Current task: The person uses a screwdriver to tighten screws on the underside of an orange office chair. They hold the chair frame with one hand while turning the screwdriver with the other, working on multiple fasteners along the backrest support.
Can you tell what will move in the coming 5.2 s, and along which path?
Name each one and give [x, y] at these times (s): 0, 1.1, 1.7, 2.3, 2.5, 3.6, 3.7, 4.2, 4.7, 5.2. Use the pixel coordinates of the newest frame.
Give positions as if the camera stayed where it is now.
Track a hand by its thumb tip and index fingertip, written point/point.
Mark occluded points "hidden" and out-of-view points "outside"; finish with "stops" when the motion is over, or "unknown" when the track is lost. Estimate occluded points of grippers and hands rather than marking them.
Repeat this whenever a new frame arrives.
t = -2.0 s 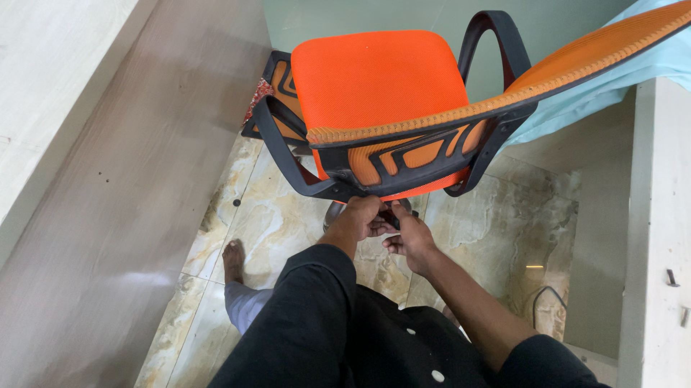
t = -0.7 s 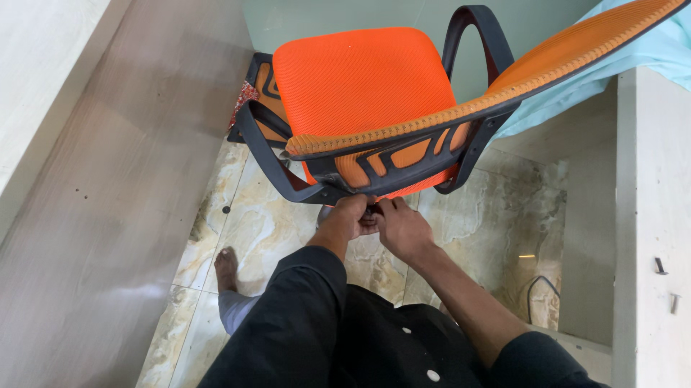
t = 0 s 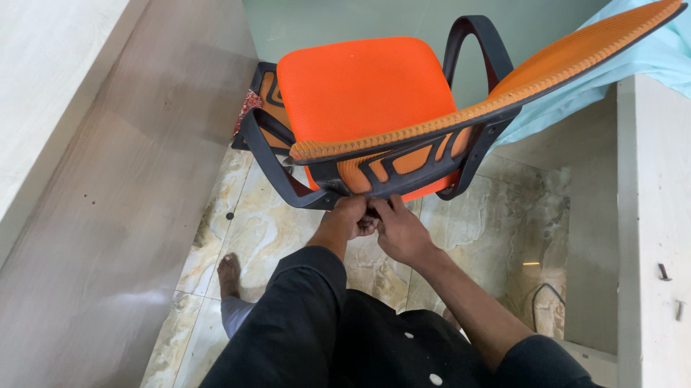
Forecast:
right hand: [376, 224]/[372, 198] [375, 227]/[371, 212] [378, 228]/[371, 212] [377, 227]/[376, 205] [377, 217]/[383, 200] [374, 218]/[380, 201] [374, 213]/[384, 204] [382, 216]/[380, 202] [390, 229]/[378, 209] [383, 224]/[377, 205]

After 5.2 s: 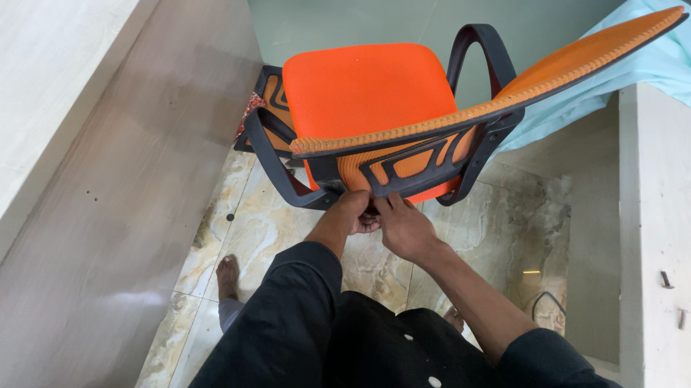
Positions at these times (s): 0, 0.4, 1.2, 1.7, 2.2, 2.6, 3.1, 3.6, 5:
right hand: [384, 223]/[379, 204] [377, 213]/[384, 203] [381, 217]/[380, 200] [382, 215]/[379, 198] [376, 212]/[380, 211] [370, 212]/[373, 219] [371, 211]/[377, 206] [364, 212]/[368, 205] [377, 213]/[382, 202]

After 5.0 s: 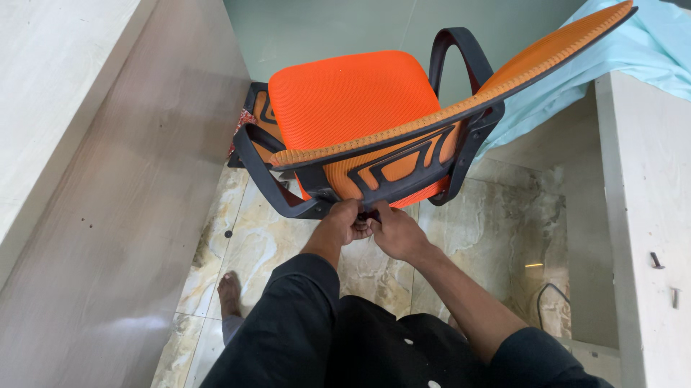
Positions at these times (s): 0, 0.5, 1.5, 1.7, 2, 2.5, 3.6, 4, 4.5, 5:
dark-handled screwdriver: [369, 216] [369, 214] [369, 216] [361, 215] [361, 216] [357, 218] [359, 221] [356, 222] [358, 224] [362, 226]
left hand: [363, 204]/[368, 210] [360, 203]/[366, 213] [365, 207]/[371, 214] [362, 205]/[365, 214] [357, 206]/[361, 211] [347, 206]/[356, 213] [349, 210]/[358, 212] [348, 211]/[356, 211] [321, 201]/[299, 206] [319, 217]/[296, 192]
right hand: [370, 220]/[374, 209] [369, 216]/[382, 210] [370, 221]/[381, 216] [375, 236]/[364, 210] [360, 224]/[372, 210] [350, 225]/[363, 210] [356, 223]/[367, 218] [355, 232]/[357, 209] [363, 233]/[365, 220] [369, 235]/[365, 220]

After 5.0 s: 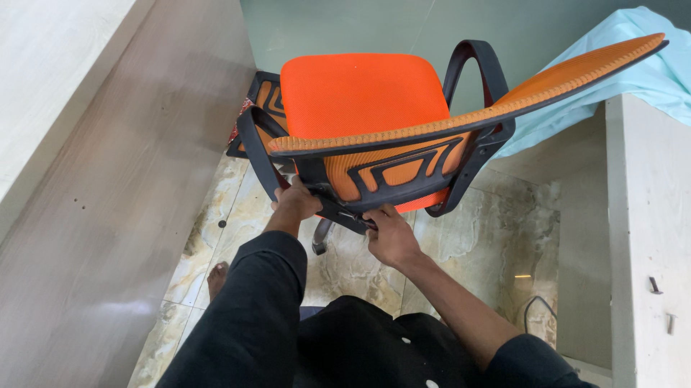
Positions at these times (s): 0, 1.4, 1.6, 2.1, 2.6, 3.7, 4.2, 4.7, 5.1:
orange office chair: [383, 130] [389, 136] [389, 136] [390, 137] [391, 133] [392, 134] [391, 137] stops
dark-handled screwdriver: [363, 221] [368, 212] [369, 210] [371, 213] [373, 213] [378, 210] stops
left hand: [319, 209]/[298, 182] [338, 224]/[333, 193] [331, 225]/[332, 195] [335, 221]/[332, 191] [327, 234]/[330, 190] [330, 229]/[331, 188] stops
right hand: [369, 231]/[366, 215] [362, 218]/[371, 195] [369, 213]/[376, 199] [376, 221]/[376, 208] [379, 222]/[376, 210] [386, 219]/[387, 198] [387, 216]/[384, 198] [383, 217]/[378, 199] [376, 209]/[388, 191]

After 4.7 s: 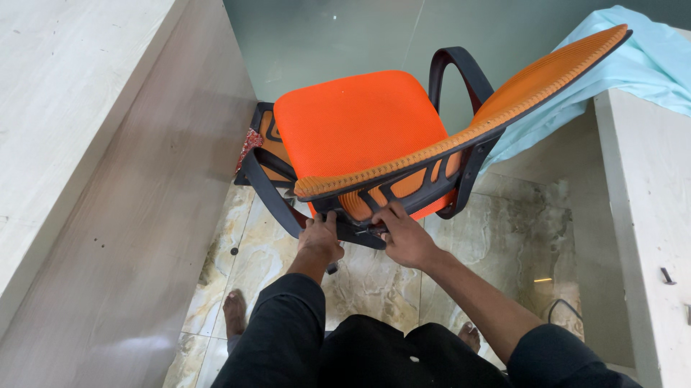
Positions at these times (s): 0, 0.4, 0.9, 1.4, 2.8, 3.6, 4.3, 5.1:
right hand: [384, 235]/[377, 218] [377, 228]/[387, 209] [373, 229]/[390, 212] [376, 219]/[385, 204] [386, 226]/[381, 213] [372, 221]/[387, 207] [375, 226]/[373, 208] [376, 225]/[382, 210]

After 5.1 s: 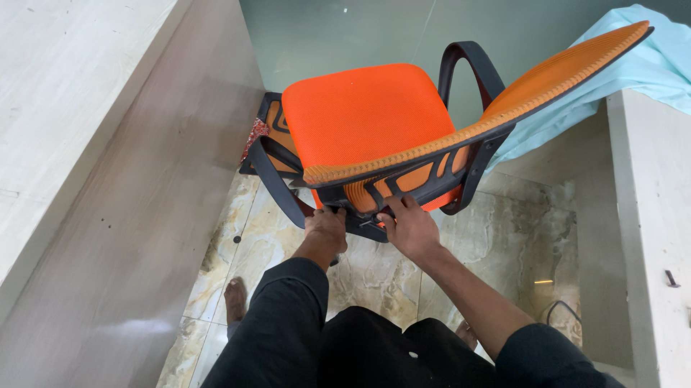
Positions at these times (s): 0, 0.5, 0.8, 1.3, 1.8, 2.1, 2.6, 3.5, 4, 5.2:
right hand: [383, 218]/[390, 203] [388, 215]/[388, 199] [386, 222]/[380, 196] [369, 219]/[378, 205] [386, 222]/[397, 205] [380, 216]/[388, 198] [386, 219]/[382, 200] [373, 209]/[388, 193] [374, 213]/[387, 192] [377, 220]/[375, 205]

